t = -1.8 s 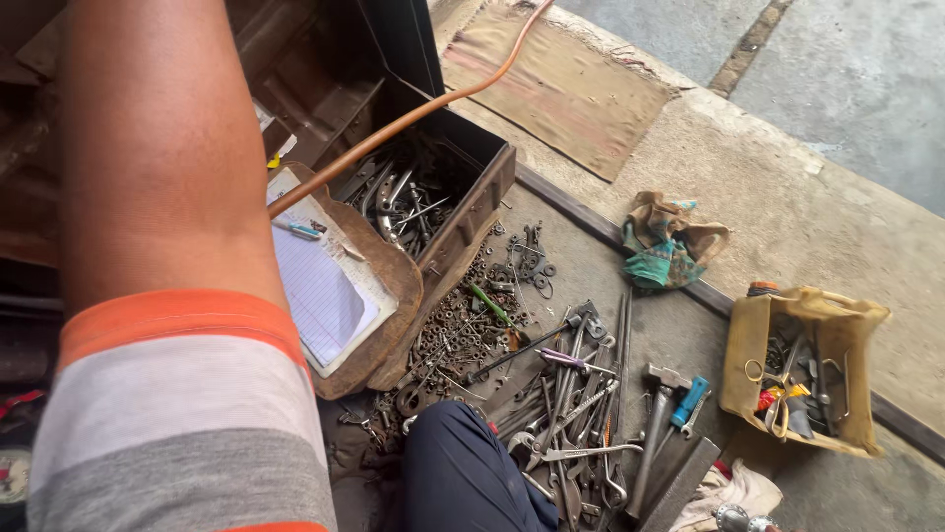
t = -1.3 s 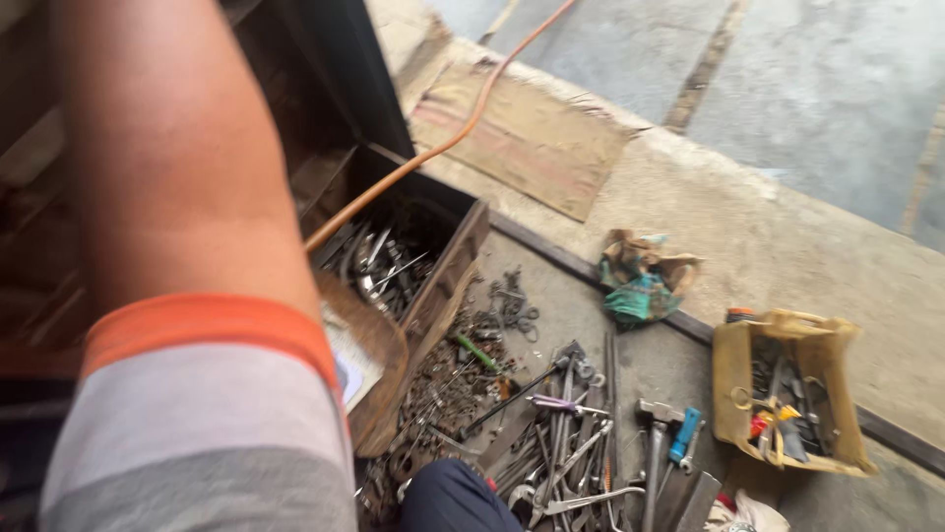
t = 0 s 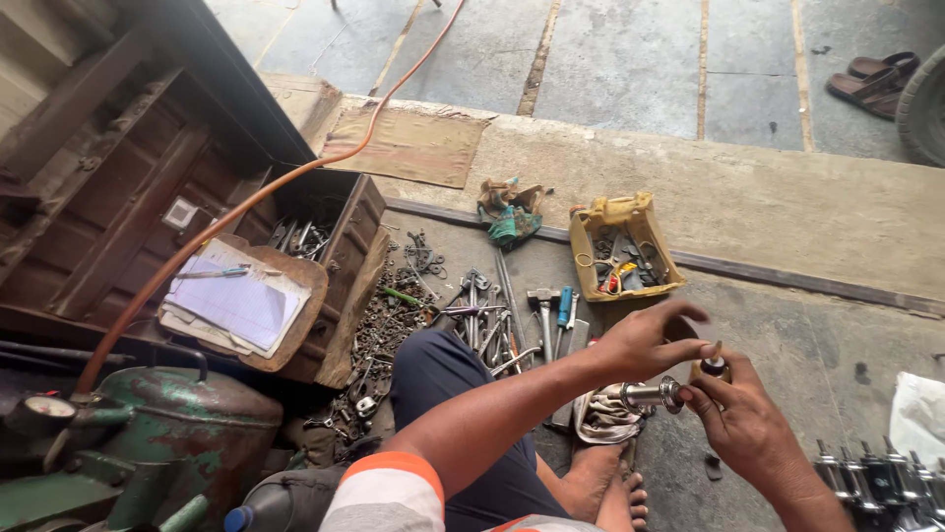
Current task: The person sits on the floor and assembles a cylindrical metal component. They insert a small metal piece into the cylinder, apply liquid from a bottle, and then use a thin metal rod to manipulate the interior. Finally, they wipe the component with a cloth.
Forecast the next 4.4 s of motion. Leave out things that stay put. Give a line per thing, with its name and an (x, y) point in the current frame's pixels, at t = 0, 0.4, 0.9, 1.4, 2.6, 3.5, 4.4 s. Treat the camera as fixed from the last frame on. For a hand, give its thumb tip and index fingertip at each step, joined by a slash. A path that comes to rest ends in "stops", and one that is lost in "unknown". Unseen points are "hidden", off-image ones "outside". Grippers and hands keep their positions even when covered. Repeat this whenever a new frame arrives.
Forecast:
chrome bicycle wheel hub with axle: (650, 395) (692, 420) (623, 403) (682, 401) (702, 419) (704, 422) (695, 416)
small yellow oil bottle: (713, 365) (749, 406) (755, 443) (773, 444) (778, 444) (780, 445) (776, 454)
left hand: (703, 354)/(699, 322) (690, 446)/(685, 428) (619, 413)/(621, 385) (693, 422)/(690, 406) (712, 442)/(709, 430) (710, 445)/(715, 438) (705, 398)/(708, 426)
right hand: (682, 391)/(687, 381) (717, 425)/(721, 416) (722, 464)/(809, 418) (749, 464)/(776, 418) (790, 471)/(783, 426) (786, 467)/(784, 428) (772, 478)/(777, 436)

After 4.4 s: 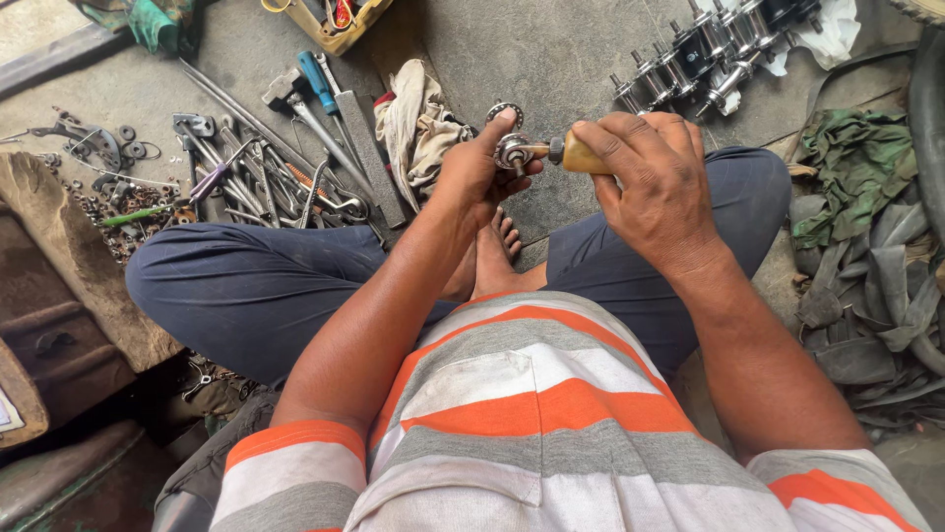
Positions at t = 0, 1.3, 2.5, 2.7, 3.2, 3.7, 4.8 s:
chrome bicycle wheel hub with axle: (509, 139) (509, 135) (469, 140) (489, 144) (480, 137) (502, 148) (523, 152)
small yellow oil bottle: (583, 152) (585, 142) (543, 45) stops
left hand: (508, 112)/(528, 139) (507, 112)/(526, 134) (468, 141)/(472, 134) (487, 152)/(489, 136) (477, 140)/(483, 130) (502, 154)/(501, 136) (525, 159)/(521, 137)
right hand: (593, 173)/(579, 127) (595, 170)/(587, 122) (514, 168)/(523, 152) (547, 137)/(548, 171) (529, 161)/(534, 197) (549, 163)/(551, 203) (580, 149)/(572, 138)

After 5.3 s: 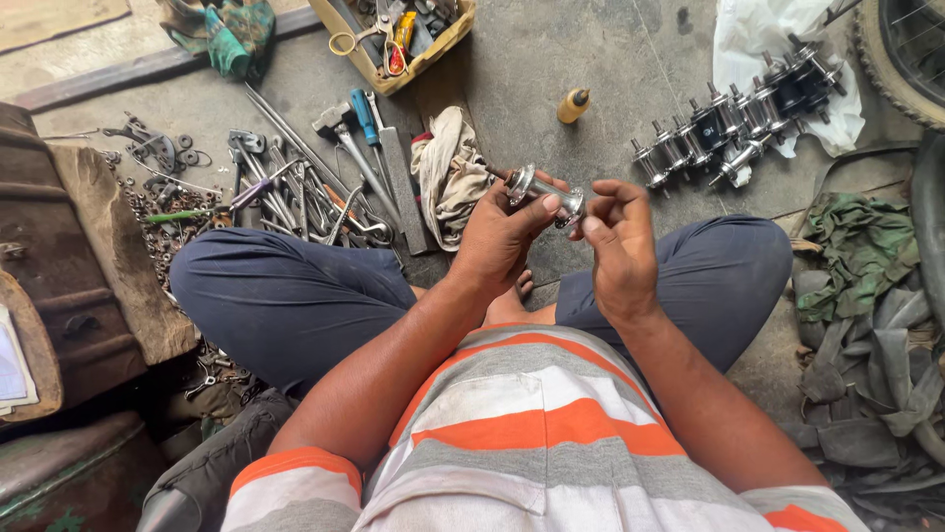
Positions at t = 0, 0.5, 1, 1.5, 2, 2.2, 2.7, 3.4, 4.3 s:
chrome bicycle wheel hub with axle: (545, 197) (549, 197) (547, 195) (526, 181) (527, 179) (524, 172) (516, 169) (534, 190) (509, 164)
left hand: (553, 201)/(548, 181) (555, 203)/(551, 181) (553, 203)/(548, 181) (533, 188)/(526, 171) (529, 179)/(520, 162) (527, 180)/(522, 165) (528, 174)/(518, 158) (541, 190)/(531, 173) (519, 165)/(514, 149)
right hand: (594, 218)/(596, 186) (612, 206)/(598, 194) (605, 203)/(591, 200) (552, 240)/(586, 160) (550, 231)/(588, 150) (568, 218)/(595, 144) (541, 256)/(577, 166) (546, 244)/(586, 164) (539, 281)/(579, 209)

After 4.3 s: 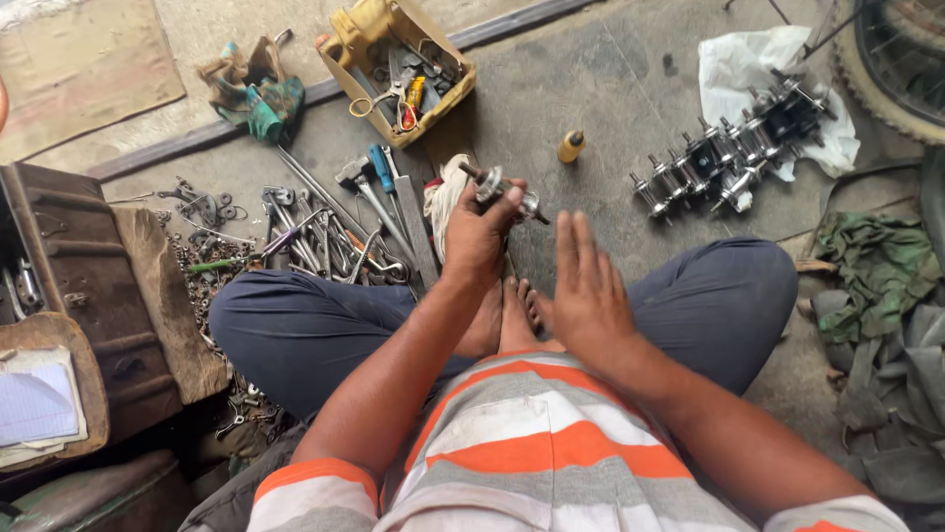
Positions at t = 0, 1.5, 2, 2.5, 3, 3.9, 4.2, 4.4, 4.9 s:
chrome bicycle wheel hub with axle: (506, 194) (537, 200) (529, 199) (528, 252) (538, 260) (545, 250) (553, 256) stops
left hand: (515, 194)/(511, 181) (545, 204)/(537, 182) (538, 203)/(529, 180) (536, 276)/(530, 262) (522, 296)/(531, 233) (505, 263)/(503, 240) (511, 271)/(510, 252) stops
right hand: (541, 302)/(572, 230) (543, 277)/(585, 193) (517, 299)/(557, 209) (568, 254)/(560, 219) (576, 270)/(576, 249) (592, 260)/(587, 239) (604, 242)/(600, 259) (610, 245)/(601, 270) (618, 238)/(622, 287)

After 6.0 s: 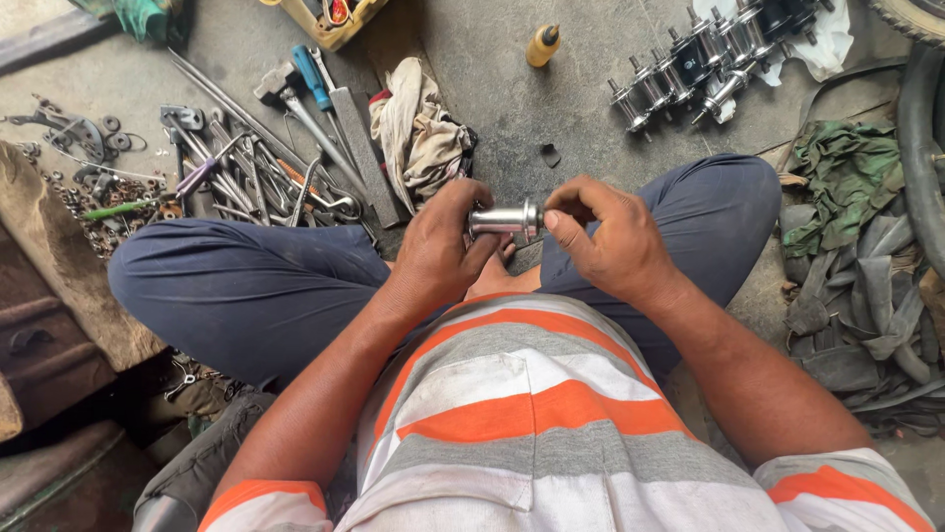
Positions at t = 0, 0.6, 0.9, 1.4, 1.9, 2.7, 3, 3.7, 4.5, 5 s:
left hand: (502, 234)/(484, 204) (492, 241)/(484, 210) (486, 235)/(480, 204) (481, 238)/(477, 205) (486, 237)/(478, 204) (477, 233)/(475, 206) (485, 237)/(475, 207) (489, 241)/(478, 215) (495, 241)/(478, 214) (480, 243)/(475, 206)
right hand: (549, 220)/(555, 214) (546, 242)/(539, 224) (543, 234)/(545, 214) (543, 231)/(545, 205) (539, 239)/(536, 222) (537, 240)/(536, 222) (537, 239)/(543, 210) (536, 241)/(539, 221) stops

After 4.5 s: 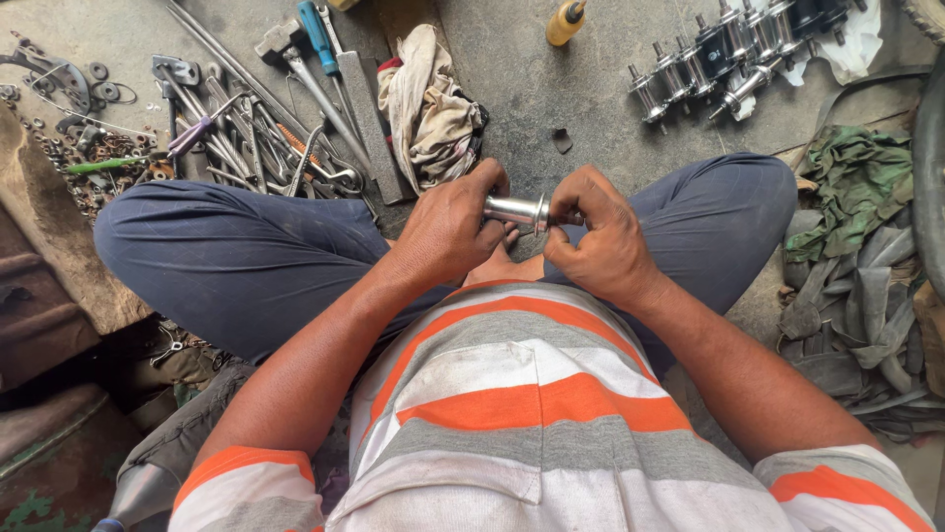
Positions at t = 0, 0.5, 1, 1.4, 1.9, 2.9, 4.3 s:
chrome bicycle wheel hub with axle: (515, 210) (516, 213) (518, 210) (500, 202) (534, 163) (533, 171) (515, 202)
thin flat metal spanner: hidden hidden hidden hidden hidden (175, 17) (661, 122)
left hand: (509, 226)/(494, 196) (494, 226)/(492, 187) (490, 226)/(491, 192) (485, 221)/(479, 186) (150, 44)/(152, 54) outside (517, 238)/(537, 232)
right hand: (554, 230)/(555, 212) (548, 227)/(555, 206) (553, 226)/(557, 201) (535, 214)/(534, 162) (541, 177)/(545, 144) (533, 187)/(546, 148) (633, 126)/(614, 150)

